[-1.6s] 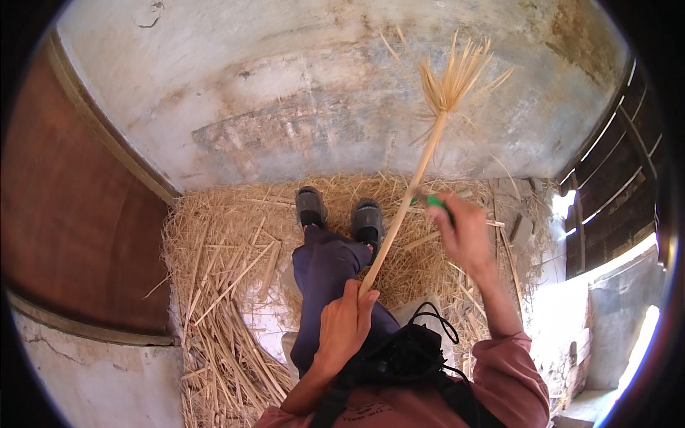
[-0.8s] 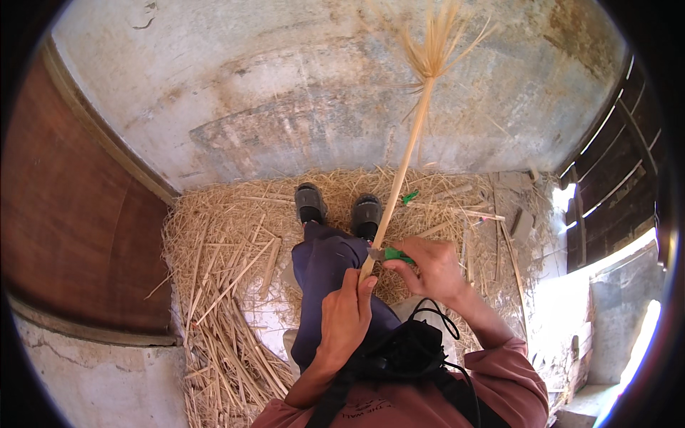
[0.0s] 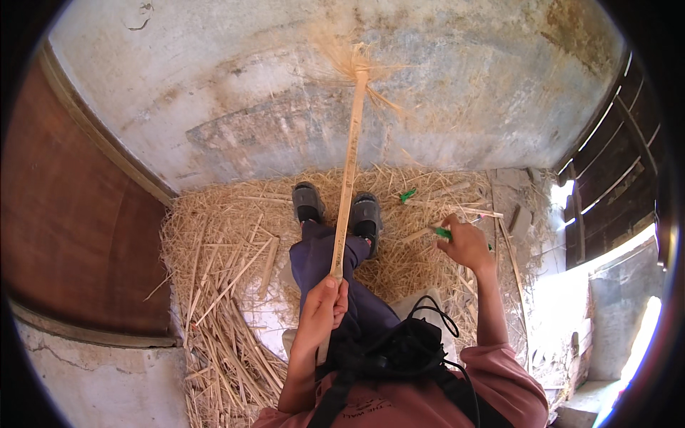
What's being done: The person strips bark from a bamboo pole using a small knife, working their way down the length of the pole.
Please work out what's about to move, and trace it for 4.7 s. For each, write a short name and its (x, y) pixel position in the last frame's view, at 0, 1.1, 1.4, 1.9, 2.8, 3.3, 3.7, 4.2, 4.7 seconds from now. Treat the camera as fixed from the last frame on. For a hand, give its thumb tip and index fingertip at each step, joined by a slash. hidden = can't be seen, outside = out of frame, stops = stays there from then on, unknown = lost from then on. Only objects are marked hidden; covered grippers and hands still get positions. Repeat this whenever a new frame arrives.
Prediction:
bamboo strip with frayed end: (348, 187) (381, 192) (388, 185) (384, 165) (396, 165) (396, 174) (400, 185) (385, 178) (392, 175)
small green-handled knife: (443, 232) (406, 221) (399, 241) (378, 272) (378, 269) (381, 262) (433, 193) (382, 270) (378, 263)
left hand: (328, 274)/(345, 295) (356, 288)/(365, 294) (364, 286)/(361, 288) (369, 280)/(362, 275) (370, 274)/(367, 262) (368, 273)/(365, 268) (366, 286)/(361, 275) (371, 282)/(361, 262) (363, 279)/(358, 275)
right hand: (436, 245)/(443, 222) (379, 230)/(378, 212) (386, 252)/(389, 235) (374, 283)/(377, 265) (375, 281)/(381, 261) (376, 277)/(384, 256) (420, 212)/(430, 202) (379, 280)/(385, 263) (376, 274)/(384, 257)

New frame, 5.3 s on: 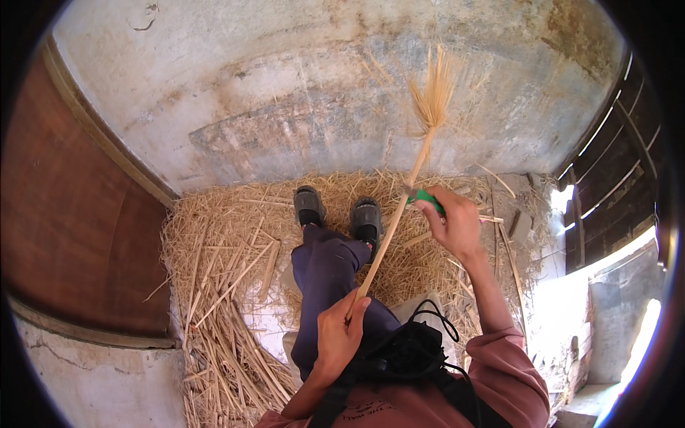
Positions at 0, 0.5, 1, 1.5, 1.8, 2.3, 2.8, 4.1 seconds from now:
bamboo strip with frayed end: (397, 215) (404, 225) (402, 225) (401, 234) (402, 242) (404, 227) (383, 227) (360, 230)
small green-handled knife: (426, 197) (441, 207) (416, 234) (443, 194) (462, 175) (448, 203) (440, 226) (521, 197)
left hand: (365, 300)/(361, 290) (370, 302)/(366, 292) (363, 303)/(359, 289) (360, 310)/(356, 299) (358, 316)/(354, 305) (361, 306)/(367, 298) (356, 301)/(351, 291) (337, 302)/(330, 295)
right hand: (419, 203)/(427, 194) (434, 213)/(438, 208) (412, 244)/(418, 231) (436, 201)/(442, 193) (454, 178)/(458, 176) (443, 208)/(444, 205) (428, 211)/(439, 202) (503, 171)/(503, 168)

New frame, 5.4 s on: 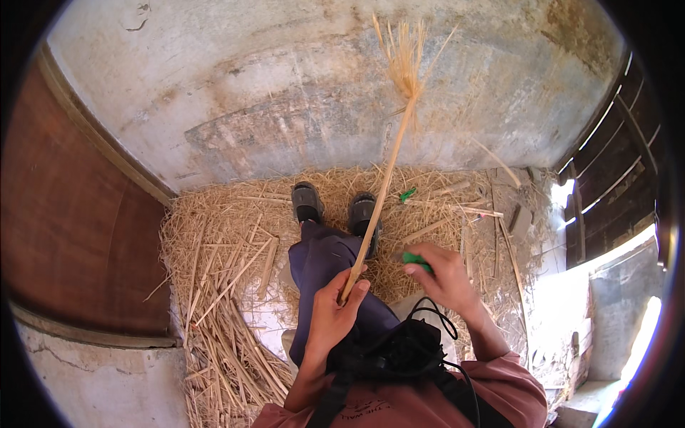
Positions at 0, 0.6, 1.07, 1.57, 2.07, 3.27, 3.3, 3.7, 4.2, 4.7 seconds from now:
bamboo strip with frayed end: (381, 198) (394, 180) (400, 181) (396, 185) (396, 201) (395, 229) (394, 231) (395, 237) (395, 225) (382, 182)
small green-handled knife: (412, 259) (386, 276) (385, 276) (388, 263) (401, 247) (438, 185) (439, 183) (449, 173) (448, 188) (398, 264)
left hand: (365, 281)/(363, 268) (377, 284)/(368, 260) (372, 282)/(362, 260) (369, 281)/(361, 266) (366, 288)/(360, 276) (361, 305)/(358, 294) (361, 305)/(358, 295) (359, 311)/(355, 303) (357, 301)/(366, 300) (372, 283)/(374, 279)
right hand: (408, 266)/(412, 252) (381, 289)/(386, 270) (380, 288)/(386, 270) (387, 271)/(395, 254) (393, 258)/(402, 241) (431, 192)/(438, 183) (431, 190)/(439, 181) (444, 172)/(443, 177) (443, 187)/(438, 188) (390, 274)/(396, 259)

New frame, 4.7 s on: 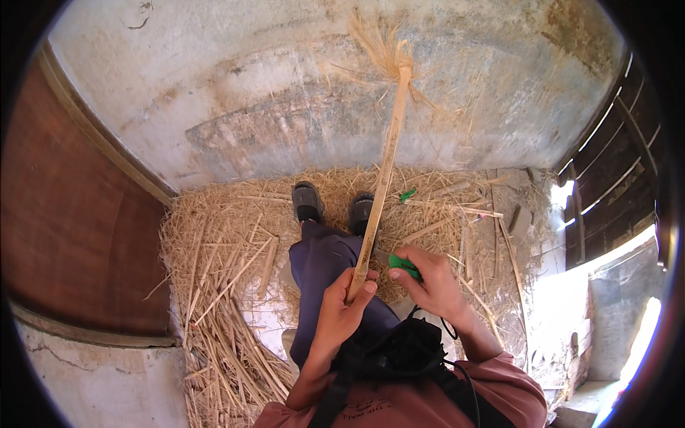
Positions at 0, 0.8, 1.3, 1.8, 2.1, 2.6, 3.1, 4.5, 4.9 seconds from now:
bamboo strip with frayed end: (384, 182) (402, 170) (400, 177) (403, 197) (396, 209) (393, 219) (391, 237) (309, 177) (308, 133)
small green-handled knife: (399, 263) (386, 275) (385, 274) (417, 227) (414, 228) (425, 204) (445, 174) (460, 217) (416, 236)
left hand: (374, 282)/(375, 278) (374, 279)/(372, 266) (372, 277)/(371, 274) (372, 286)/(367, 276) (367, 290)/(361, 279) (361, 298)/(356, 288) (357, 313)/(352, 303) (301, 238)/(319, 243) (341, 184)/(355, 172)
right hand: (392, 273)/(398, 258) (381, 288)/(387, 270) (381, 285)/(387, 266) (404, 245)/(412, 228) (407, 240)/(413, 225) (415, 216)/(420, 205) (439, 179)/(444, 171) (443, 216)/(440, 213) (397, 241)/(395, 221)

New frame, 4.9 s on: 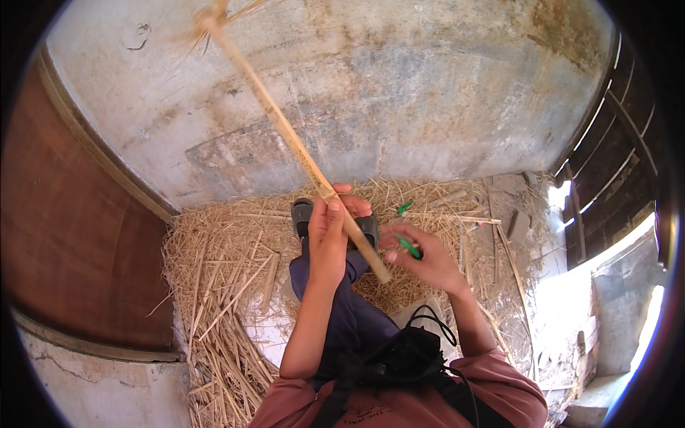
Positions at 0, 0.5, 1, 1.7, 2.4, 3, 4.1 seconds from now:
bamboo strip with frayed end: (301, 153) (322, 222) (361, 205) (348, 222) (352, 228) (395, 209) (362, 231)
small green-handled knife: (408, 246) (429, 275) (468, 277) (455, 282) (471, 274) stops
left hand: (333, 200)/(347, 188) (265, 190)/(274, 178) (203, 227)/(208, 217) (248, 206)/(250, 198) (214, 238)/(212, 234) (196, 270)/(195, 267) (220, 241)/(219, 236)
right hand: (390, 252)/(387, 233) (414, 280)/(415, 277) (449, 280)/(449, 281) (438, 286)/(437, 285) (453, 281)/(451, 276) (462, 274)/(462, 277) (457, 279)/(454, 275)

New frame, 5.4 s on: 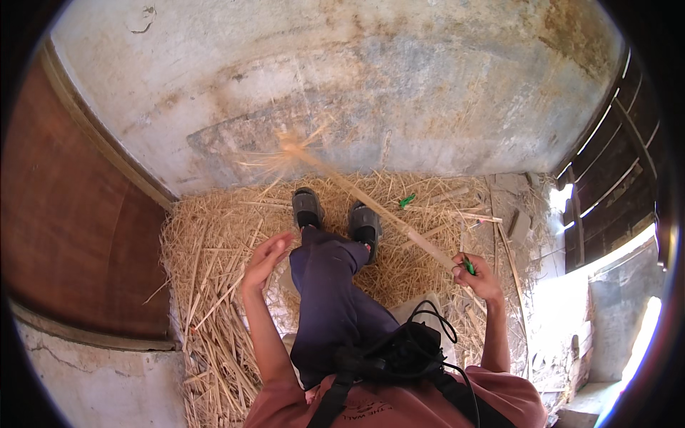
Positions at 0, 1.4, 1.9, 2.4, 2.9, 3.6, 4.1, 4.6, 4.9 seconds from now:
bamboo strip with frayed end: (380, 210) (460, 206) (373, 217) (433, 217) (466, 229) (435, 242) (420, 239) (439, 249) (424, 250)
small green-handled knife: (469, 265) (529, 274) (495, 267) (510, 260) (506, 261) (480, 266) (498, 268) (493, 265) (512, 262)
left hand: (282, 241)/(286, 232) (174, 238)/(174, 236) (301, 227)/(297, 206) (264, 220)/(256, 195) (261, 238)/(250, 217) (273, 250)/(264, 231) (280, 254)/(271, 237) (281, 257)/(272, 240) (279, 257)/(270, 243)
right hand: (453, 272)/(451, 270) (518, 276)/(514, 275) (478, 276)/(471, 274) (491, 268)/(487, 262) (497, 265)/(498, 263) (473, 272)/(472, 267) (486, 273)/(482, 267) (483, 271)/(485, 265) (499, 270)/(494, 266)

